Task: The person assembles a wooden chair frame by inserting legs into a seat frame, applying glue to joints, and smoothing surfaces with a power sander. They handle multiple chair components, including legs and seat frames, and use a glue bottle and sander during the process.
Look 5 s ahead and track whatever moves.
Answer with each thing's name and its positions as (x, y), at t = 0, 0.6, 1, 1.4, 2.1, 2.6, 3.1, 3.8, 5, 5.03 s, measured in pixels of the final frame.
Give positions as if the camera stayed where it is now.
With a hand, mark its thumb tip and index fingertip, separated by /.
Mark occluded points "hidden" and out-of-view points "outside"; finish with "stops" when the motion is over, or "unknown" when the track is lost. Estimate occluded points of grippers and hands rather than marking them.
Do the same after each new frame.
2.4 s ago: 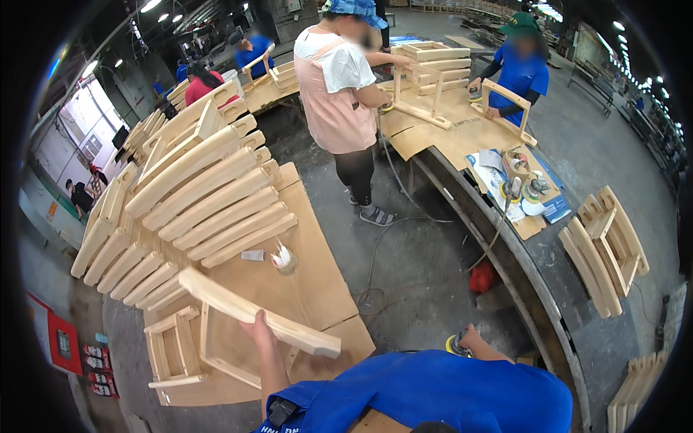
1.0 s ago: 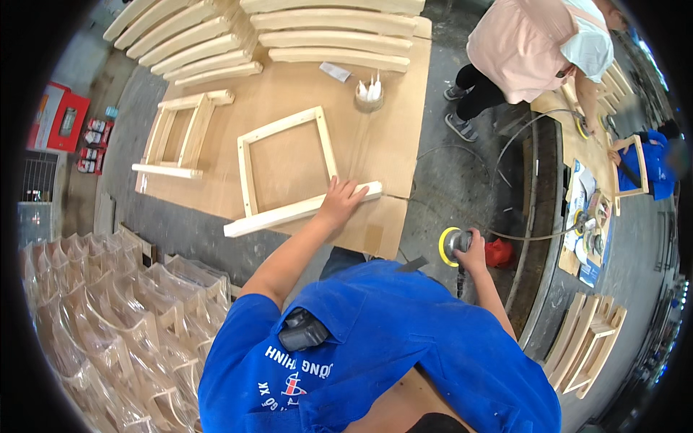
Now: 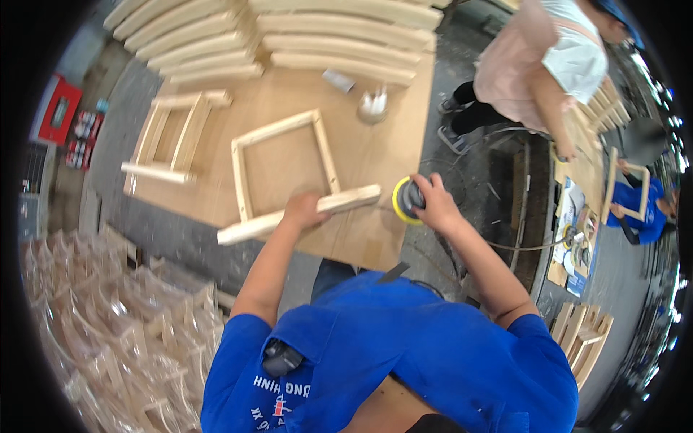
power sander with yellow pad: (410, 199) (380, 189) (382, 187) (381, 185) (415, 177) (390, 158) (376, 143) stops
small white glue bottle: hidden hidden hidden hidden hidden hidden hidden (388, 104) (375, 220) (375, 221)
left hand: (328, 216)/(317, 206) (331, 217)/(322, 208) (331, 217)/(321, 208) (331, 218)/(321, 208) (338, 213)/(339, 189) (353, 210)/(359, 196) (328, 221)/(320, 208) stops
right hand: (417, 210)/(414, 179) (390, 199)/(379, 171) (389, 197)/(381, 169) (386, 197)/(379, 169) (422, 185)/(418, 154) (396, 167)/(391, 141) (380, 154)/(379, 129) (390, 95)/(391, 93) (375, 227)/(381, 225) (376, 227)/(381, 226)

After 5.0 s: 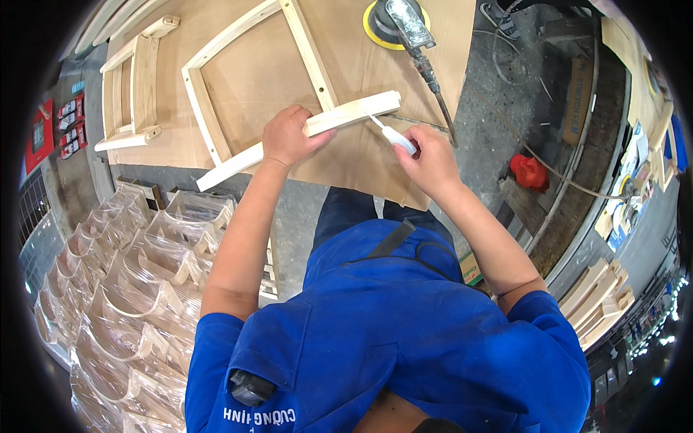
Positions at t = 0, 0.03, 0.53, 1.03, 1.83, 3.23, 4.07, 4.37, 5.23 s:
small white glue bottle: (396, 139) (396, 139) (395, 139) (396, 139) (395, 131) (395, 140) outside outside hidden
right hand: (397, 148)/(405, 145) (397, 148)/(406, 145) (397, 149)/(405, 146) (397, 147)/(406, 144) (393, 141)/(401, 137) (397, 151)/(404, 145) outside outside outside

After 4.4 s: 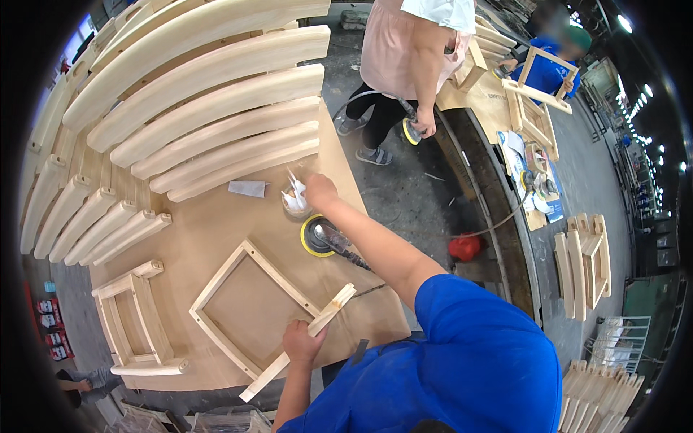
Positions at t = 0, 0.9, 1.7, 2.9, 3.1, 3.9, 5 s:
power sander with yellow pad: (322, 236) (322, 236) (322, 236) (321, 233) (316, 231) (353, 286) (348, 285)
gray piece of sandpaper: (247, 188) (247, 189) (334, 294) (264, 199) stops
right hand: (302, 194)/(307, 187) (258, 192)/(254, 178) (356, 306)/(336, 292) (323, 253)/(315, 221) (322, 240)/(308, 206) (368, 286)/(339, 272) (362, 284)/(337, 267)

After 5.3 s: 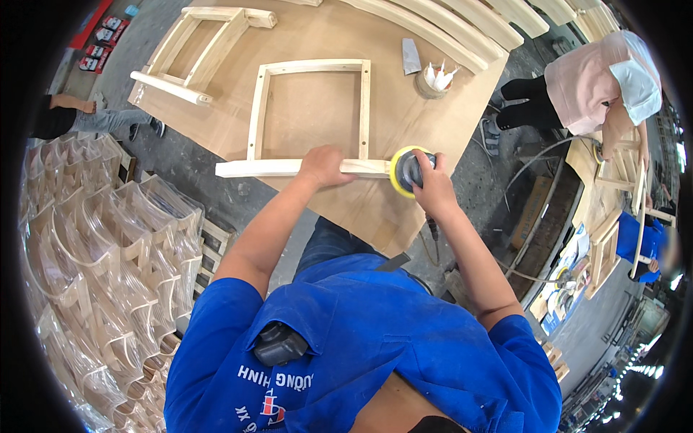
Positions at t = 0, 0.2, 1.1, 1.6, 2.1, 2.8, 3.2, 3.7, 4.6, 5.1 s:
wooden chair side frame: (311, 123) (311, 124) (310, 124) (309, 126) (316, 127) (286, 95) (322, 91) (327, 95) (195, 157) (202, 78)
power sander with yellow pad: (412, 171) (413, 172) (416, 168) (413, 172) (429, 139) (410, 117) (422, 123) stops
left hand: (350, 177)/(339, 166) (352, 177)/(337, 164) (351, 178)/(338, 165) (356, 178)/(342, 168) (342, 180)/(339, 164) (261, 117)/(266, 99) (319, 77)/(311, 67) (312, 72)/(304, 54) (119, 217)/(140, 237) (131, 127)/(135, 164)
right hand: (417, 187)/(416, 152) (416, 187)/(415, 152) (421, 186)/(417, 150) (425, 189)/(421, 154) (433, 145)/(427, 124) (404, 131)/(418, 102) (354, 182)/(363, 150) (403, 227)/(404, 196) (393, 232)/(393, 189) (434, 224)/(504, 180)

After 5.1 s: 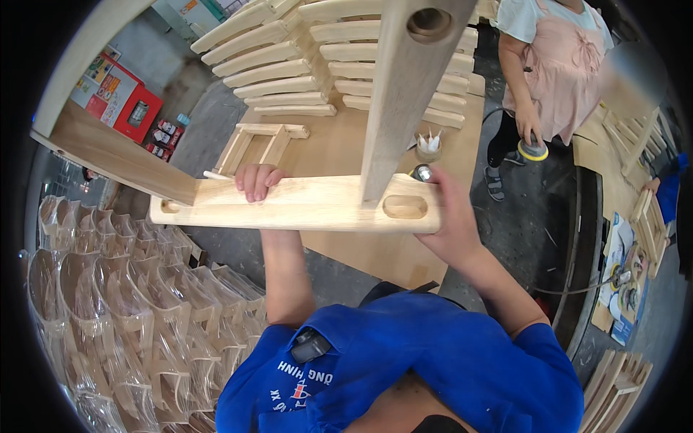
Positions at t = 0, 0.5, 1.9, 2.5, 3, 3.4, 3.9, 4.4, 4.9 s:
wooden chair side frame: (271, 152) (339, 107) (358, 154) (340, 201) (323, 209) (354, 223) (359, 210) (357, 218) (357, 216)
power sander with yellow pad: (422, 173) (422, 173) (422, 173) (422, 173) (422, 173) (418, 182) (431, 190) (418, 232) (426, 226)
left hand: (237, 173)/(238, 189) (280, 168)/(285, 181) (306, 153)/(316, 164) (345, 169)/(344, 167) (314, 215)/(314, 199) (350, 241)/(359, 223) (381, 225)/(359, 206) (377, 235)/(359, 211) (380, 232)/(356, 212)
right hand: (413, 223)/(429, 169) (429, 230)/(443, 186) (463, 243)/(429, 195) (319, 229)/(329, 201) (440, 185)/(442, 178) (417, 192)/(420, 166) (446, 208)/(443, 179) (433, 246)/(417, 228) (438, 236)/(422, 217)

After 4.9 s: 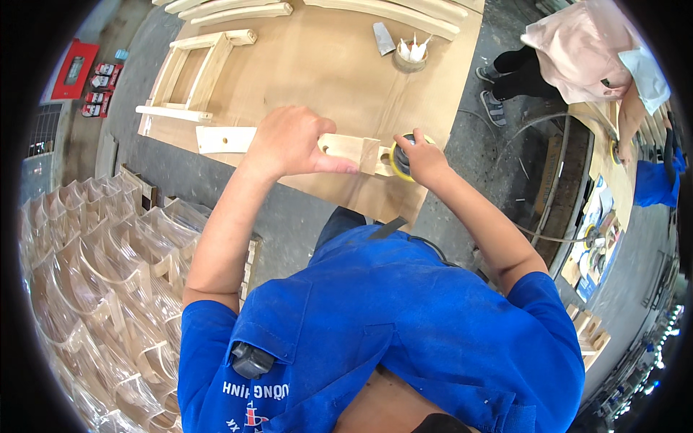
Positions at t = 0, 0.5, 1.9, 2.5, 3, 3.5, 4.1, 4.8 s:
wooden chair side frame: (319, 147) (323, 148) (284, 137) (281, 117) (224, 104) (204, 99) (210, 93) (286, 136)
power sander with yellow pad: (408, 157) (415, 167) (297, 176) (318, 147) (385, 115) (397, 126) (386, 114) (392, 123)
left hand: (353, 171)/(318, 140) (341, 169)/(315, 141) (274, 197)/(251, 172) (254, 192)/(235, 176) (208, 148)/(184, 133) (192, 107)/(204, 92) (176, 69)/(192, 64) (163, 114)/(181, 100)
right hand: (416, 163)/(397, 137) (424, 178)/(409, 151) (356, 177)/(310, 123) (360, 151)/(315, 97) (406, 126)/(393, 69) (406, 134)/(397, 104) (382, 133)/(382, 97) (408, 189)/(399, 143)

